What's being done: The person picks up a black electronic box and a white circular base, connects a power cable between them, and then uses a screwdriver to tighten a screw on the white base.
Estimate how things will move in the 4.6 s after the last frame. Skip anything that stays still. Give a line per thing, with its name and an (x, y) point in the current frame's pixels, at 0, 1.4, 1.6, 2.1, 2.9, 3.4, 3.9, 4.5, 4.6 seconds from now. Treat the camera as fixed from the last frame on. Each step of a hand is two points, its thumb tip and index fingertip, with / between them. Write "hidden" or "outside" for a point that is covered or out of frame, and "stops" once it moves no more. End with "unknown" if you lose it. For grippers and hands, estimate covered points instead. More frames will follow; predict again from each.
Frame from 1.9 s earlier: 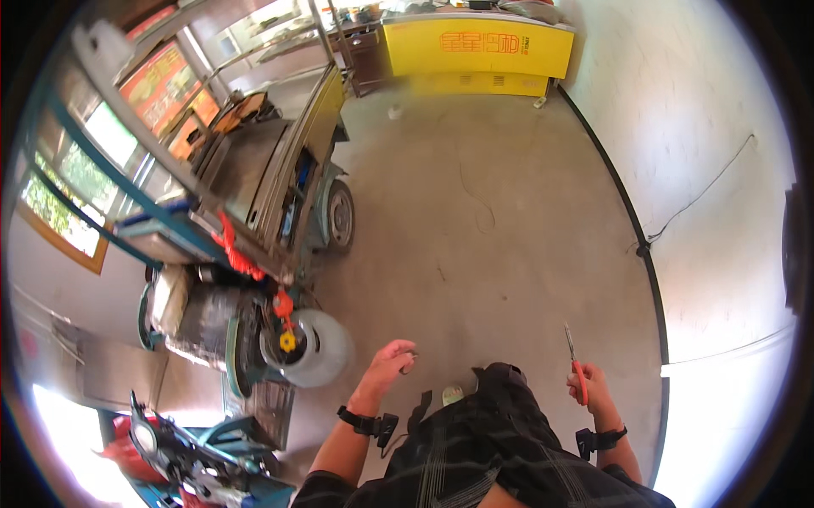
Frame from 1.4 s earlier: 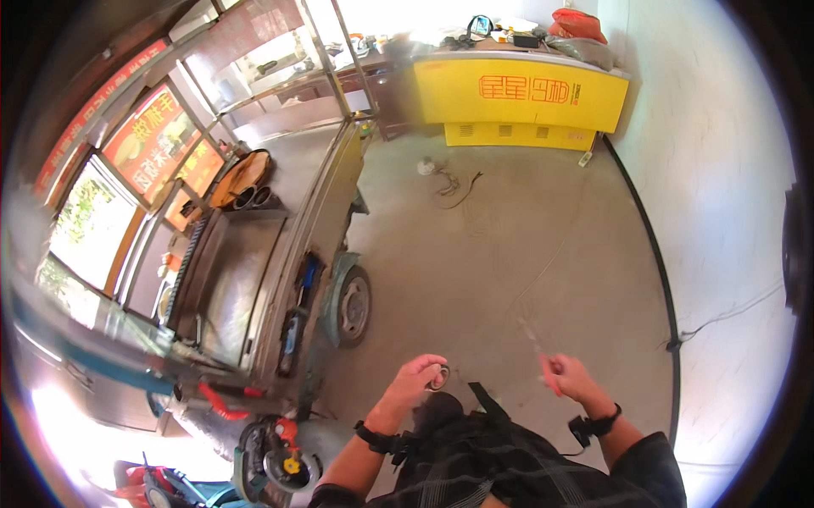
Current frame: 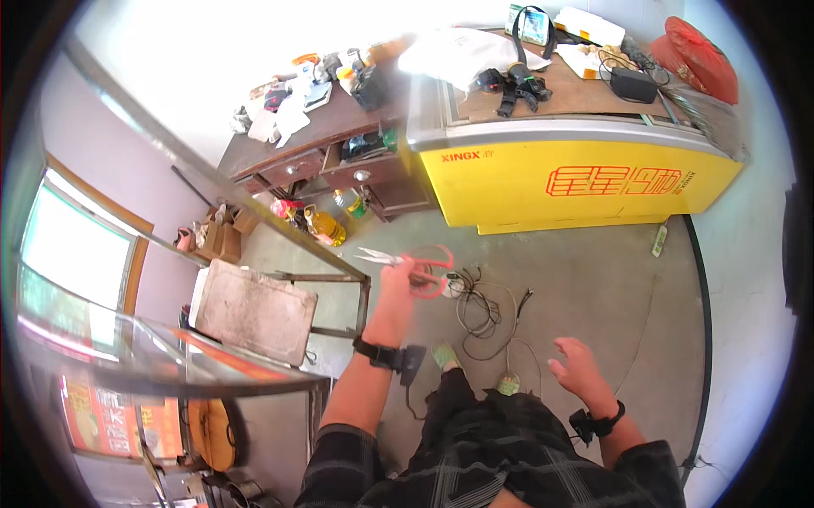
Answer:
red-handled scissors: (410, 267) (339, 258) (339, 258) (339, 258) (339, 258) (339, 258) hidden hidden hidden
black electronic charger box: (369, 88) (369, 88) (369, 88) (303, 182) (262, 152) (268, 93) (204, 85) (369, 153) (348, 162)
black power cable: hidden (364, 146) (364, 146) (364, 146) (327, 206) (363, 190) (415, 226) (511, 248) (521, 242)
left hand: (411, 258)/(419, 259) (328, 185)/(288, 182) (324, 163)/(271, 146) (306, 190)/(266, 167) (258, 173)/(208, 158) (250, 123)/(190, 115) (122, 106)/(121, 79) (273, 197)/(266, 103) (259, 213)/(248, 123)
right hand: (547, 360)/(552, 338) (576, 468)/(583, 457) (571, 480)/(580, 465) (574, 489)/(582, 475) (580, 466)/(586, 456) (580, 431)/(586, 419) (486, 313)/(492, 260) (499, 267)/(497, 257) (509, 256)/(509, 251)

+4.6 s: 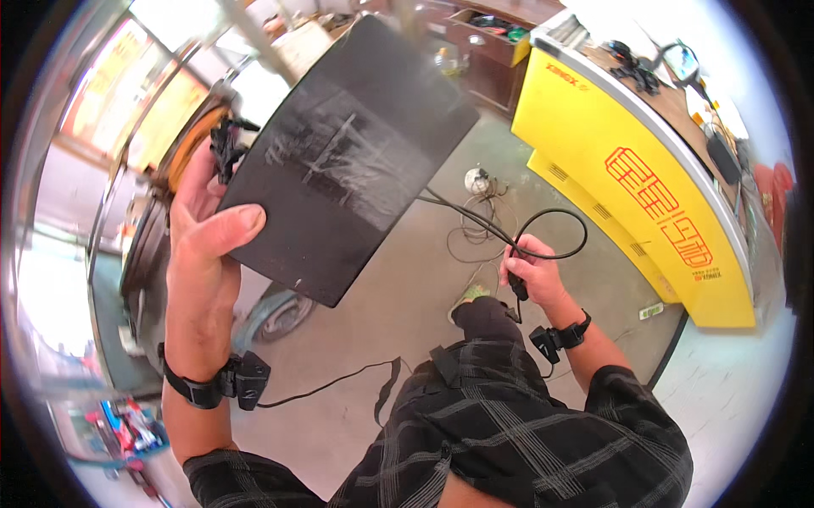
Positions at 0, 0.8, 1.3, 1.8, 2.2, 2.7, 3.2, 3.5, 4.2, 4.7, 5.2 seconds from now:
black electronic charger box: (346, 163) (407, 256) (301, 289) (299, 264) (251, 229) (230, 208) (208, 163) (202, 121) (255, 39) outside (426, 1)
black power cable: (519, 241) (549, 267) (480, 241) (426, 229) (328, 172) (257, 93) (264, 48) (267, 38) outside outside outside
thin black charging cable: hidden hidden hidden hidden (298, 179) (273, 162) (258, 151) hidden hidden hidden hidden
left hand: (258, 213)/(247, 124) (366, 284)/(348, 216) (251, 328)/(232, 260) (254, 329)/(226, 280) (217, 287)/(197, 262) (215, 250)/(212, 224) (196, 197)/(196, 181) (190, 153)/(189, 139) (245, 56)/(249, 46) outside (412, 13)/(408, 0)
right hand: (506, 256)/(506, 250) (554, 282)/(554, 271) (510, 217)/(496, 219) (460, 187)/(461, 173) (378, 158)/(371, 157) (308, 80)/(303, 78) (297, 43)/(292, 38) (302, 27)/(300, 21) outside outside outside

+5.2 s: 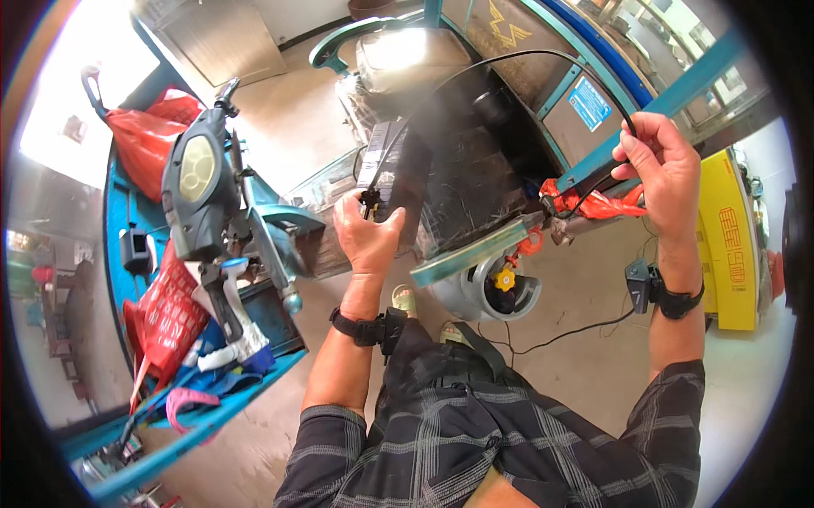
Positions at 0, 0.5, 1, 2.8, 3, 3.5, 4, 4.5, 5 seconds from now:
black electronic charger box: (398, 171) (420, 151) (426, 160) stops
black power cable: (528, 52) (485, 62) (455, 101) (480, 156) stops
left hand: (396, 207)/(363, 190) (425, 180)/(402, 164) (440, 200)/(417, 179) (427, 209)/(423, 171) (421, 203)/(424, 167) (423, 206)/(427, 172) (432, 208)/(433, 173) (437, 204)/(446, 179) (433, 203)/(438, 183)
right hand: (624, 131)/(619, 120) (548, 135)/(549, 131) (494, 152)/(499, 145) (435, 188)/(438, 180) (435, 188)/(437, 182) (434, 194)/(435, 187) (440, 198)/(443, 190) (447, 194)/(449, 185) (444, 196)/(444, 191)

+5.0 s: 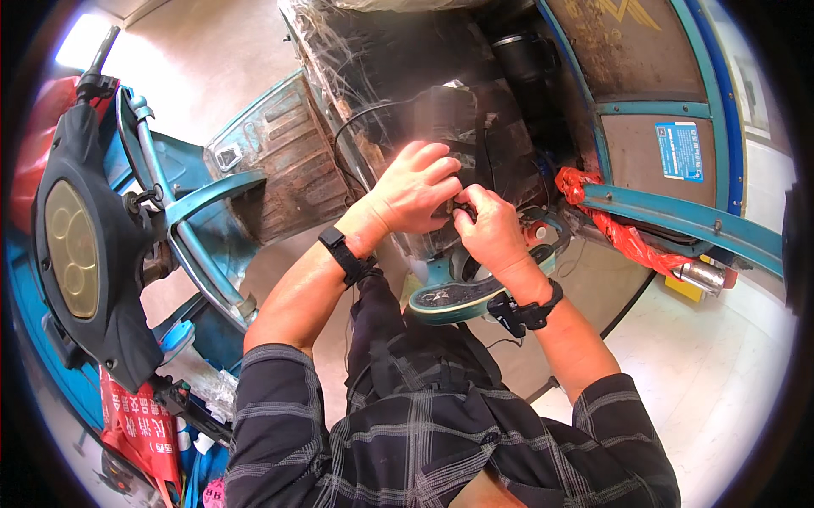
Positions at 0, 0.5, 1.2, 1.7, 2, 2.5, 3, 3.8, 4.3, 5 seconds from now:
thin black charging cable: (334, 142) (334, 142) (334, 142) (334, 142) (334, 142) (334, 142) (331, 151) (303, 116) (332, 161) (375, 258)
left hand: (440, 208)/(454, 185) (454, 207)/(462, 188) (458, 207)/(466, 185) (452, 216)/(466, 176) (437, 222)/(447, 157) (349, 165)/(330, 145) (347, 164)/(318, 147) (375, 210)/(374, 206) (364, 223)/(368, 223) (346, 295)/(364, 289)
right hand: (459, 204)/(460, 195) (471, 209)/(471, 198) (468, 210)/(473, 198) (480, 229)/(495, 189) (496, 224)/(503, 189) (493, 263)/(497, 239) (487, 320)/(488, 305) (471, 359)/(469, 349) (443, 347)/(437, 338) (390, 296)/(381, 294)

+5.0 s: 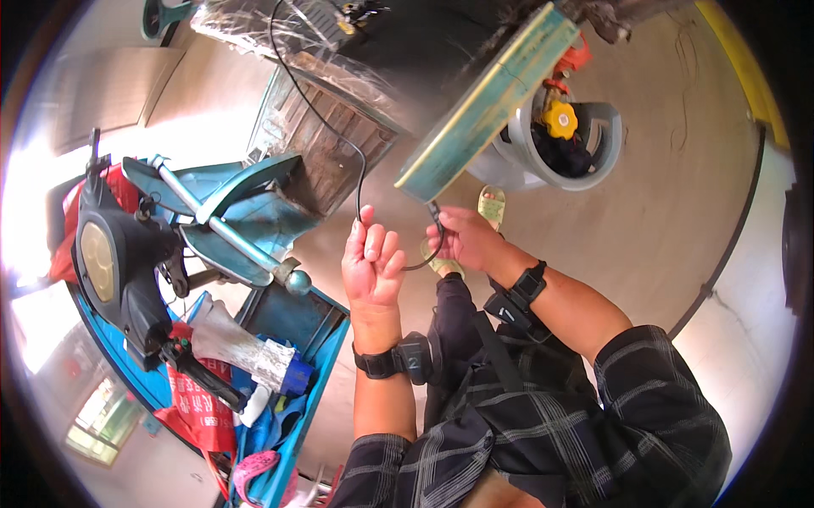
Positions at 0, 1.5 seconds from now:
thin black charging cable: (361, 159) (389, 150)
left hand: (353, 218)/(365, 202) (457, 97)/(442, 8)
right hand: (439, 210)/(428, 212) (388, 140)/(386, 132)

